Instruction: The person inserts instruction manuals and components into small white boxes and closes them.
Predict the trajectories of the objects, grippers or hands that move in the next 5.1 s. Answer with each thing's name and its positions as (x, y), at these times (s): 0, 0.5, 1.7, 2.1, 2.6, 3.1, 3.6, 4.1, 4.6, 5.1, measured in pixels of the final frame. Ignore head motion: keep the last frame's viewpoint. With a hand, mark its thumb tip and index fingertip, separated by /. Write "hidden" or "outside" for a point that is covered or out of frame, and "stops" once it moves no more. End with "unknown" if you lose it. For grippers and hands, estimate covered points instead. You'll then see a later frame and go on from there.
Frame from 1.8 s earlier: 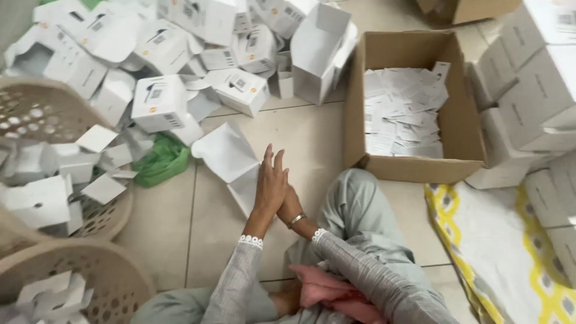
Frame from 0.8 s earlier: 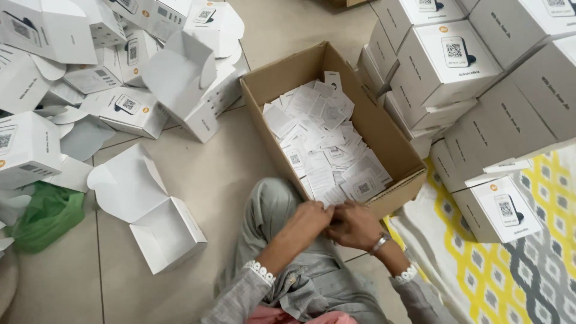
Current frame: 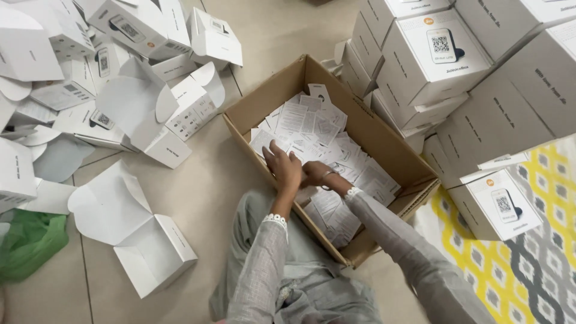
bunch of white instruction manuals: hidden (289, 146) (286, 147) (286, 148) (288, 147) (293, 150) (297, 148) (301, 148) (201, 204) (174, 253)
left hand: (291, 154)/(273, 141) (280, 149)/(282, 143) (284, 149)/(283, 142) (283, 151)/(283, 143) (284, 149)/(284, 141) (282, 151)/(285, 143) (283, 150)/(287, 145) (294, 151)/(292, 138) (188, 210)/(189, 200) (131, 258)/(119, 249)
right hand: (299, 188)/(305, 177) (310, 158)/(318, 142) (317, 162)/(321, 154) (331, 125)/(333, 124) (339, 135)/(332, 133) (305, 186)/(315, 170) (314, 140)/(317, 147) (301, 206)/(298, 192) (265, 167)/(266, 166) (160, 267)/(147, 249)

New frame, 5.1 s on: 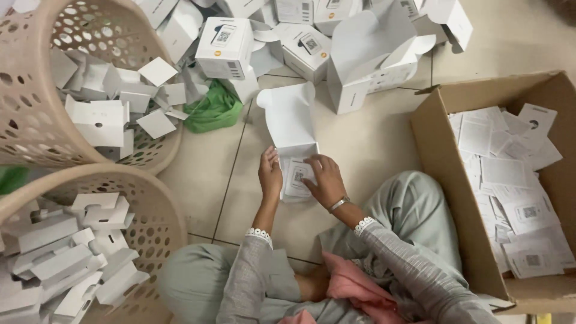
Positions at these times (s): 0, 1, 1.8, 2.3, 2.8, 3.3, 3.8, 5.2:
small white product box: (293, 153) (293, 153) (293, 153) (293, 153) (293, 153) (302, 150) (302, 149) (323, 152)
bunch of white instruction manuals: (298, 177) (306, 169) hidden hidden hidden hidden hidden hidden
folded white cardboard insert: hidden (111, 188) (287, 170) (309, 171) (295, 157) (305, 159) (306, 163) (315, 169)
left hand: (275, 159)/(271, 147) (111, 194)/(91, 177) (272, 149)/(265, 144) (310, 152)/(309, 146) (281, 165)/(269, 154) (300, 170)/(288, 166) (305, 183)/(298, 179) (306, 181)/(306, 176)
right hand: (304, 180)/(306, 160) (252, 197)/(247, 187) (296, 182)/(313, 154) (325, 187)/(318, 174) (315, 151)/(321, 140) (310, 159)/(316, 146) (310, 159)/(309, 147) (319, 177)/(324, 162)

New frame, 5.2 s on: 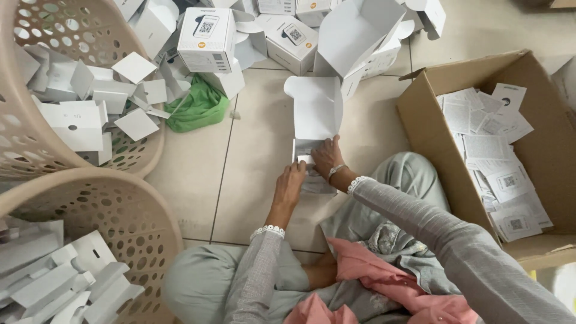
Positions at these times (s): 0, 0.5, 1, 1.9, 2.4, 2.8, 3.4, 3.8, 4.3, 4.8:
small white product box: (315, 144) (307, 141) (305, 143) (318, 146) (318, 146) (304, 140) (294, 159) (291, 161) (299, 166) (301, 168)
folded white cardboard insert: (308, 162) (304, 154) (308, 152) (327, 163) (327, 163) (327, 163) (317, 154) hidden hidden hidden
white cardboard insert with round hole: hidden hidden hidden hidden (224, 125) (284, 172) (354, 143) (332, 161) (321, 189) (318, 188)
left hand: (302, 173)/(301, 168) (299, 174)/(299, 166) (301, 177)/(301, 166) (196, 112)/(188, 103) (193, 128)/(186, 123) (269, 155)/(272, 148) (341, 184)/(339, 180) (298, 177)/(296, 169) (280, 157)/(281, 150) (294, 167)/(296, 161)
right hand: (314, 168)/(317, 154) (310, 163)/(311, 145) (314, 166)/(312, 160) (259, 171)/(252, 161) (268, 178)/(252, 172) (327, 150)/(316, 144) (378, 134)/(371, 136) (360, 142)/(354, 144) (339, 157)/(335, 157) (318, 152)/(317, 152)

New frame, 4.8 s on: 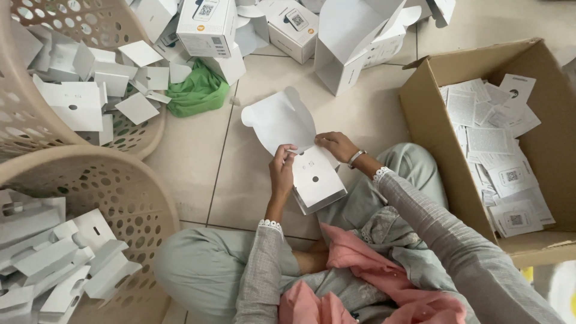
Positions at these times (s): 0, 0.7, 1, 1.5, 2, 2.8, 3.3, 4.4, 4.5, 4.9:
small white product box: (301, 157) (299, 159) (298, 160) (304, 165) (307, 179) (309, 184) (300, 167) (302, 175) stops
white cardboard insert with round hole: (316, 176) (313, 185) (307, 180) (302, 176) hidden hidden hidden hidden hidden hidden
left hand: (292, 154)/(295, 148) (295, 167)/(297, 156) (267, 157)/(262, 155) (261, 155)/(273, 145) (255, 157)/(271, 144) (272, 175)/(277, 174) (253, 151)/(258, 162) (285, 168)/(272, 153) (285, 171)/(271, 153) (275, 167)/(285, 163)
right hand: (317, 140)/(316, 141) (311, 160)/(314, 152) (314, 192)/(318, 156) (312, 186)/(309, 164) (339, 176)/(334, 165) (348, 157)/(336, 163) (337, 137)/(324, 149) (317, 158)/(318, 145) (314, 161)/(318, 145) (323, 152)/(315, 157)

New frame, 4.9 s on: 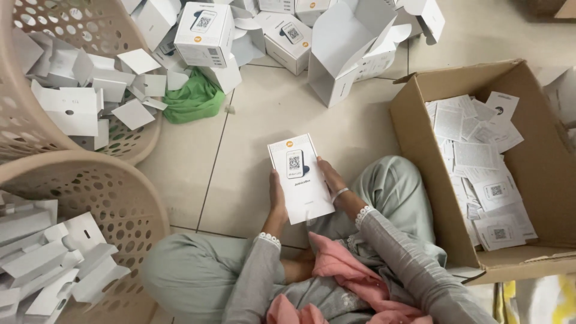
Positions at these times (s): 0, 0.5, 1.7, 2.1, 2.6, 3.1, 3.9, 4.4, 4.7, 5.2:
small white product box: (300, 177) (297, 151) (537, 202) outside outside outside stops
small white product box: (348, 50) (348, 50) (348, 50) (348, 50) (348, 50) (348, 50) (349, 44) (304, 137) (295, 145) (294, 151)
left hand: (273, 172)/(282, 167) (260, 127)/(273, 132) (563, 268)/(568, 191) outside (547, 298)/outside (459, 151)/(471, 112) (354, 73)/(347, 71) (335, 109)/(323, 114) (333, 145)/(315, 128) (494, 137)/(487, 122)
right hand: (321, 158)/(313, 162) (317, 112)/(311, 126) outside/(549, 221) outside outside (469, 166)/(488, 147) (338, 174)/(346, 129) (342, 152)/(340, 141) (335, 166)/(342, 159) (500, 142)/(506, 129)

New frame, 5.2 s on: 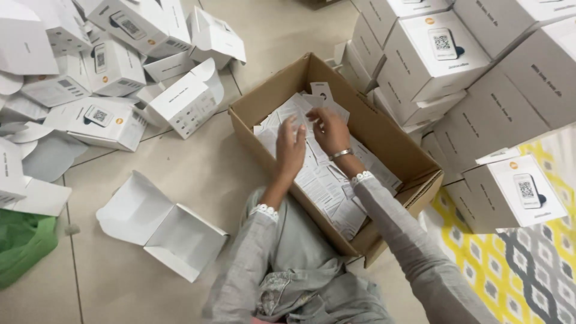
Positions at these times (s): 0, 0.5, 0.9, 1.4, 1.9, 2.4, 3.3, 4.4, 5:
bunch of white manuals with Jio logo: hidden (323, 146) (312, 127) (304, 135) (308, 136) (312, 142) (302, 137) (167, 233) (177, 248)
left hand: (303, 128)/(295, 116) (305, 145)/(296, 146) (302, 137)/(294, 140) (294, 139)/(297, 135) (297, 140)/(300, 137) (301, 143)/(302, 139) (300, 139)/(301, 138) (162, 238)/(168, 233) (139, 263)/(125, 256)
right hand: (314, 126)/(310, 115) (331, 170)/(327, 132) (321, 142)/(318, 140) (338, 160)/(348, 144) (343, 158)/(346, 145) (361, 114)/(369, 112) (324, 137)/(324, 129) (194, 227)/(189, 227) (187, 266)/(181, 264)

